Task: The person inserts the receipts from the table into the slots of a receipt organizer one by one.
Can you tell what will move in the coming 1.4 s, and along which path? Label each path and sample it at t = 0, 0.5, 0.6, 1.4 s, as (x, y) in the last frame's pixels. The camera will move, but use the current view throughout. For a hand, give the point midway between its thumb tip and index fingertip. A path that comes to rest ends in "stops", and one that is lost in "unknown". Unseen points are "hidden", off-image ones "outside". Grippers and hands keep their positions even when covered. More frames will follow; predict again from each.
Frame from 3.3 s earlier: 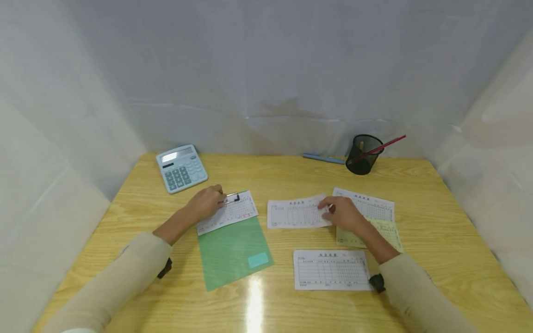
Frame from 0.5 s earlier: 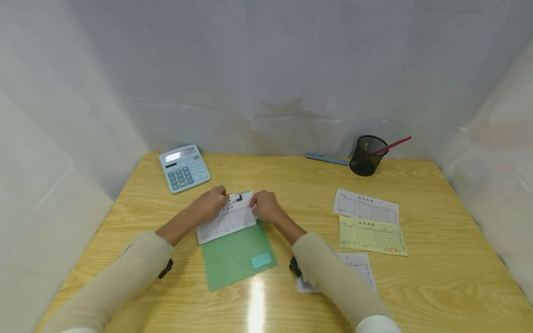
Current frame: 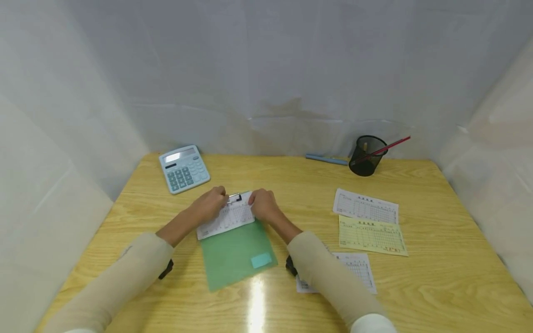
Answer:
right hand: (247, 205) (245, 203) (246, 203) (286, 193)

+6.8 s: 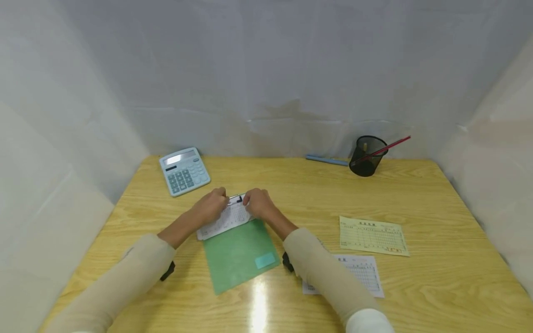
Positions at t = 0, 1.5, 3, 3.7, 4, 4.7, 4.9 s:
yellow receipt: (373, 236) (373, 236) (373, 237) (373, 236) (370, 233) (332, 213) (314, 215)
right hand: (241, 206) (306, 201) (378, 235) (377, 236) (378, 225) (342, 203) (321, 200)

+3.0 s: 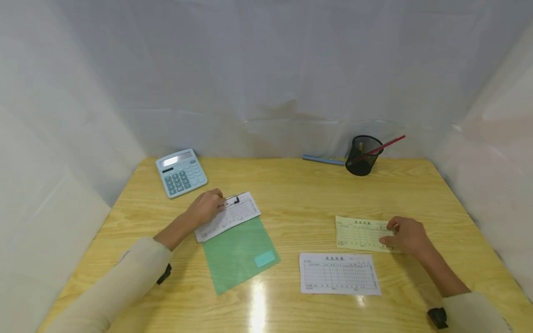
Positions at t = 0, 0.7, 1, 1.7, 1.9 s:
yellow receipt: (368, 234) (368, 234) (366, 230) (328, 211) (310, 212)
right hand: (374, 233) (373, 234) (374, 223) (338, 201) (317, 199)

